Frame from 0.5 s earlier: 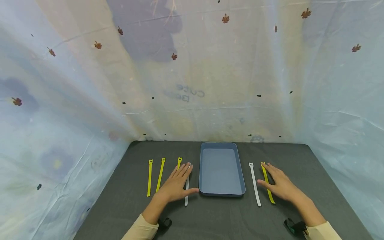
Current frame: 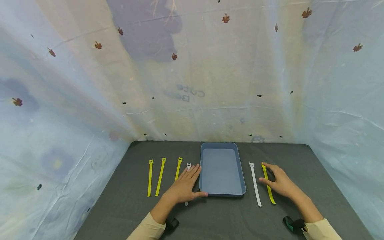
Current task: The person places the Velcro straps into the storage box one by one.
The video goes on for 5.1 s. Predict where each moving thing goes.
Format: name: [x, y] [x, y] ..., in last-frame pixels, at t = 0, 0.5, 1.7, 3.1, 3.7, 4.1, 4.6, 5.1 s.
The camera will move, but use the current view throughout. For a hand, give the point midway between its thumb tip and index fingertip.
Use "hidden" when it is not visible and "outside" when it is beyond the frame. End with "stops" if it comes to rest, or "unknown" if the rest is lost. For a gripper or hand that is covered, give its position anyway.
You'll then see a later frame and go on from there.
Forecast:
yellow Velcro strap: [268, 183] [268, 183] [269, 183] [254, 174] [242, 168] [231, 168] [220, 169] [212, 169]
right hand: [260, 173] [264, 171] [265, 174] [248, 161] [239, 155] [230, 155] [219, 158] [211, 158]

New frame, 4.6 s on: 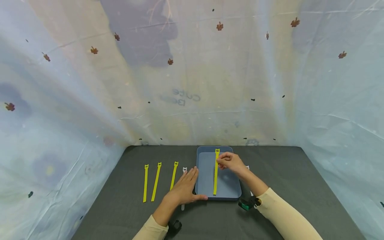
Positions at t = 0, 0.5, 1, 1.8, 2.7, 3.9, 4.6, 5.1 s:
yellow Velcro strap: [216, 172] [208, 171] [205, 172] [201, 172] stops
right hand: [215, 161] [207, 161] [202, 162] [200, 165] [202, 164] [229, 161] [247, 169] [249, 174]

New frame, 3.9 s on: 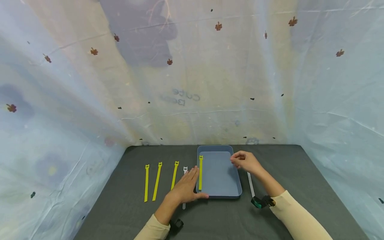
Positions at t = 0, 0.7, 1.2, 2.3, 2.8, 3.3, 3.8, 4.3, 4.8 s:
white Velcro strap: [251, 185] [251, 185] [251, 185] [251, 185] [252, 185] [253, 184] [253, 183] [251, 180] [247, 173]
right hand: [229, 160] [247, 168] [249, 173] [247, 174] [247, 175] [247, 175] [249, 173] [247, 169] [242, 161]

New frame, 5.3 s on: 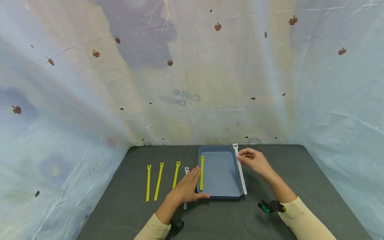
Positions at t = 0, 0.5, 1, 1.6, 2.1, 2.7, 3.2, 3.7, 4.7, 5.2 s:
white Velcro strap: [241, 169] [228, 167] [217, 168] [212, 168] [209, 170] [208, 171] stops
right hand: [236, 157] [225, 156] [215, 156] [210, 158] [207, 161] [206, 163] [206, 163] [206, 163] [207, 163] [215, 168]

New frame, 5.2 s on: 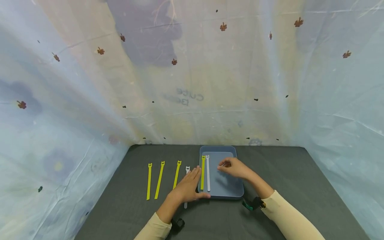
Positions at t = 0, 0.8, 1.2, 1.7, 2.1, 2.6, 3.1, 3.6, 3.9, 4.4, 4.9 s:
right hand: [216, 168] [228, 174] [230, 178] [230, 182] unknown

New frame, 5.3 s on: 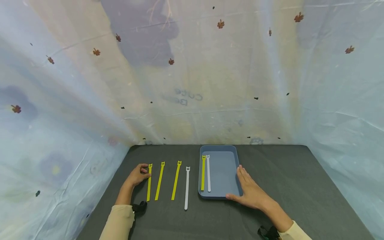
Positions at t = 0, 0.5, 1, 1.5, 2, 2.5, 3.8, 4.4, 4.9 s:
yellow Velcro strap: [149, 183] [149, 183] [149, 183] [149, 182] [146, 180] [146, 175] [185, 173] [198, 169] [209, 168]
left hand: [145, 171] [146, 173] [146, 174] [145, 175] [143, 172] [145, 165] [183, 162] [196, 159] [206, 158]

